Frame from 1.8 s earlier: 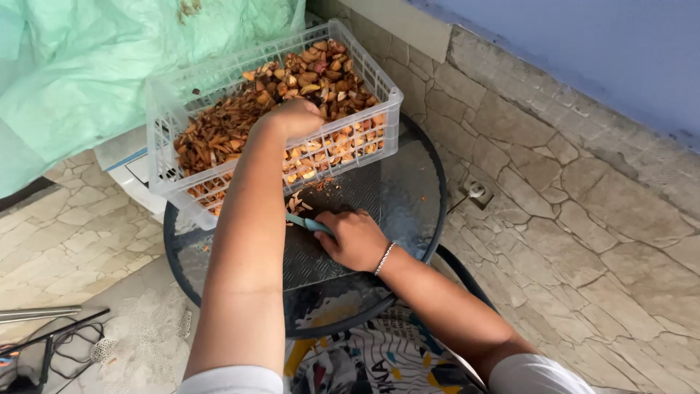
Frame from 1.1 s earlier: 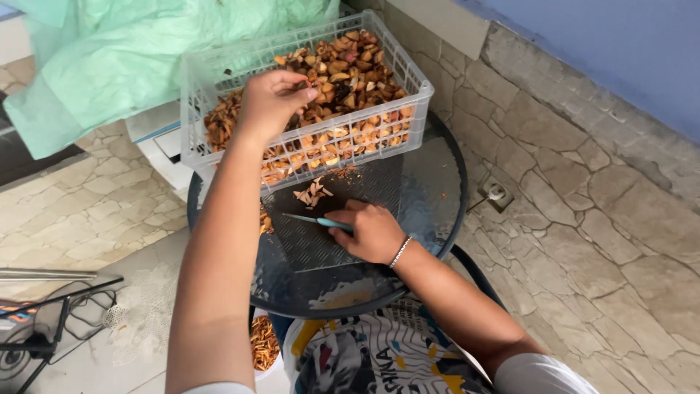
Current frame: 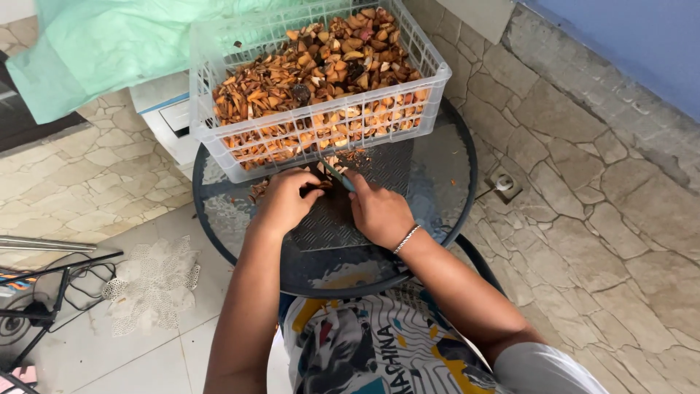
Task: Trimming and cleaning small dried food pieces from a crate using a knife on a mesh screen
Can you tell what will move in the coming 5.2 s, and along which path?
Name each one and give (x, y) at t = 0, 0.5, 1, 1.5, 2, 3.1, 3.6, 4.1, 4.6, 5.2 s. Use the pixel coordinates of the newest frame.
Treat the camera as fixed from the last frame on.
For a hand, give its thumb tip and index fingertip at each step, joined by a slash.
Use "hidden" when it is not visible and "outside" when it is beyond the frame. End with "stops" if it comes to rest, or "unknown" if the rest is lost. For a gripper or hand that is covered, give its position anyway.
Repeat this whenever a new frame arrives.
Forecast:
small teal knife: (345, 182) (346, 180) (335, 190) (331, 191) (329, 192) (324, 191) (321, 185) (334, 199) (334, 201) (331, 196)
right hand: (354, 197)/(349, 171) (354, 196)/(354, 181) (347, 211)/(341, 180) (350, 219)/(337, 184) (349, 223)/(337, 185) (351, 225)/(334, 192) (342, 215)/(327, 181) (344, 219)/(351, 202) (348, 220)/(351, 202) (350, 221)/(350, 205)

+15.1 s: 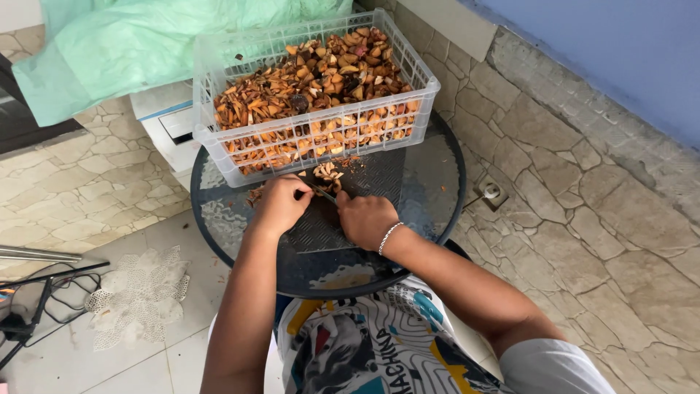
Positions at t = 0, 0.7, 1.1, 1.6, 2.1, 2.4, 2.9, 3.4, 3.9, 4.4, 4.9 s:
small teal knife: (331, 198) (332, 197) (333, 199) (361, 206) (368, 199) (368, 198) (372, 196) stops
left hand: (312, 194)/(310, 190) (304, 175)/(300, 170) (320, 198)/(323, 188) (304, 187)/(306, 183) (324, 186)/(325, 181) (318, 180)/(317, 178) (331, 191)/(333, 187) (340, 193)/(335, 182) (329, 186)/(329, 175) (315, 172)/(318, 166) (323, 185)/(327, 180)
right hand: (341, 214)/(349, 206) (349, 217)/(348, 192) (344, 216)/(353, 209) (367, 218)/(376, 213) (371, 210)/(378, 209) (372, 210)/(381, 209) (373, 208)/(380, 210) (376, 204)/(379, 203) stops

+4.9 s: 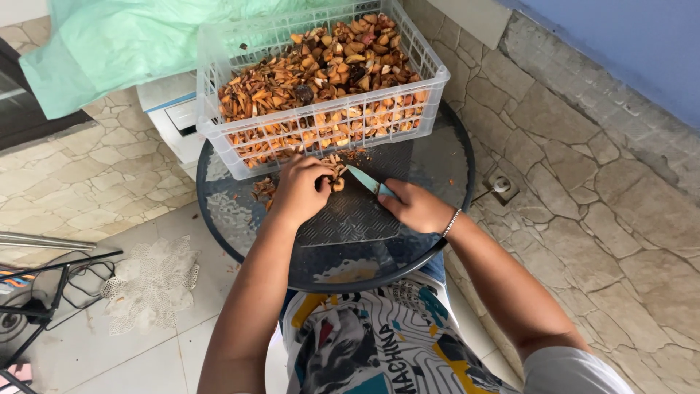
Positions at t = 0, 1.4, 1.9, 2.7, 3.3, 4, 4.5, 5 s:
small teal knife: (377, 187) (358, 197) (353, 203) (345, 199) (345, 200) (333, 189) stops
small dried food sliver: (326, 177) (324, 194) stops
left hand: (327, 179)/(330, 174) (319, 199)/(321, 190) stops
right hand: (381, 199)/(385, 201) (362, 209)/(374, 207) (355, 214)/(367, 211) (348, 211)/(363, 208) (349, 213)/(362, 209) (340, 204)/(350, 199) stops

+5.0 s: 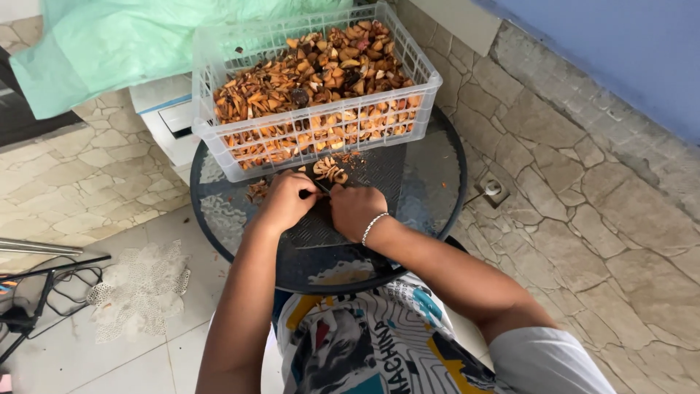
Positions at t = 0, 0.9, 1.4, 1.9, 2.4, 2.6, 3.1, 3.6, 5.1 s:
small teal knife: (327, 192) (327, 193) (323, 192) (338, 194) (332, 198) (331, 198) (330, 191) (338, 200) (383, 179)
left hand: (317, 197)/(315, 192) (314, 195)/(314, 189) (312, 197)/(312, 192) (313, 195)/(311, 192) (312, 195)/(312, 192) (311, 193)/(311, 189) (313, 189)/(311, 181) (315, 193)/(320, 185) (315, 175)/(315, 172)
right hand: (335, 208)/(344, 201) (333, 205)/(346, 201) (329, 206)/(340, 201) (340, 205)/(355, 203) (338, 211)/(351, 208) (339, 213)/(352, 209) (337, 204)/(349, 200) (345, 212)/(357, 208) (385, 190)/(390, 188)

